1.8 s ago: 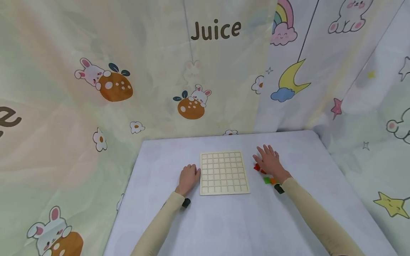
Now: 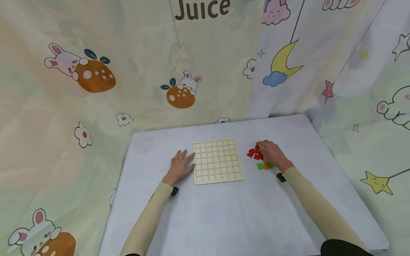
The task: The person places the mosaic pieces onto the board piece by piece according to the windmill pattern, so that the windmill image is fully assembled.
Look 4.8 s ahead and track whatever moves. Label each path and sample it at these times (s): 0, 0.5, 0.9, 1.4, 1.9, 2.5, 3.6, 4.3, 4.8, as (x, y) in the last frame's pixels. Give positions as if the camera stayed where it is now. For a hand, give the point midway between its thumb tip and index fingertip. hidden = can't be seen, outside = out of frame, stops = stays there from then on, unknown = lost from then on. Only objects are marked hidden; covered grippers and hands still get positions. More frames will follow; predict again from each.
red mosaic piece: hidden (258, 146) (258, 146) (257, 146) (257, 145) (253, 144) (231, 150) (224, 154) (218, 155)
right hand: (260, 148) (259, 149) (259, 148) (258, 148) (258, 148) (254, 146) (232, 152) (225, 156) (219, 157)

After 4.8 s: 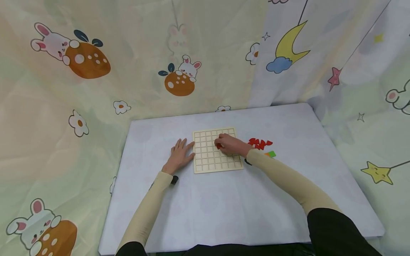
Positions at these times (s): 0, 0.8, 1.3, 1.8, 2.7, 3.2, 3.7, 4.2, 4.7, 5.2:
red mosaic piece: (218, 146) (214, 140) (214, 138) stops
right hand: (219, 148) (215, 142) (215, 140) stops

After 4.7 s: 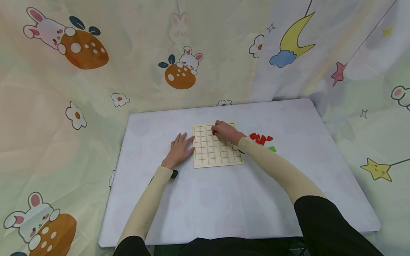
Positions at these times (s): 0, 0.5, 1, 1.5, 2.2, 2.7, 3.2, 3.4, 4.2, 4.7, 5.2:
red mosaic piece: (270, 138) (270, 138) (270, 138) (270, 138) (270, 138) (270, 138) (269, 138) (269, 138) (269, 138) (270, 138) (261, 133)
right hand: (215, 134) (215, 132) (216, 134) (215, 136) (220, 132) (230, 131) (249, 131) (255, 132) (269, 140) (271, 141) (261, 136)

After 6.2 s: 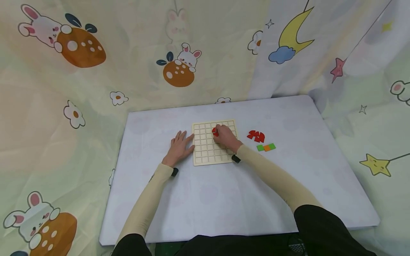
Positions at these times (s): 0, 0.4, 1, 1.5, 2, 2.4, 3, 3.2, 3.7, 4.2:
right hand: (217, 135) (216, 135) (216, 135) (216, 136) (220, 136) (230, 139) (250, 137) (255, 137) (256, 138) (252, 139)

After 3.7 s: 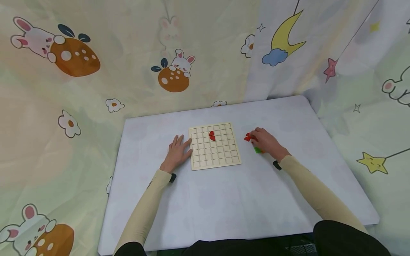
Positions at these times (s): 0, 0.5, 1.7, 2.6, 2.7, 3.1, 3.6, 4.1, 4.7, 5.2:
red mosaic piece: (247, 139) (246, 139) (245, 140) (245, 139) (245, 139) (238, 138) (218, 143) (215, 144) stops
right hand: (253, 140) (249, 141) (247, 142) (247, 141) (248, 141) (239, 140) (219, 144) (216, 145) stops

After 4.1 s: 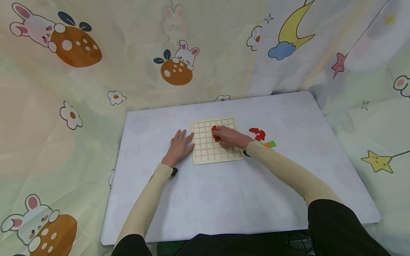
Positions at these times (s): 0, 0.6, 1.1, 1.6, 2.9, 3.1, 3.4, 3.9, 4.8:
right hand: (218, 140) (217, 140) (216, 140) (217, 139) (242, 130) (247, 130) (253, 129) (256, 131) (250, 130)

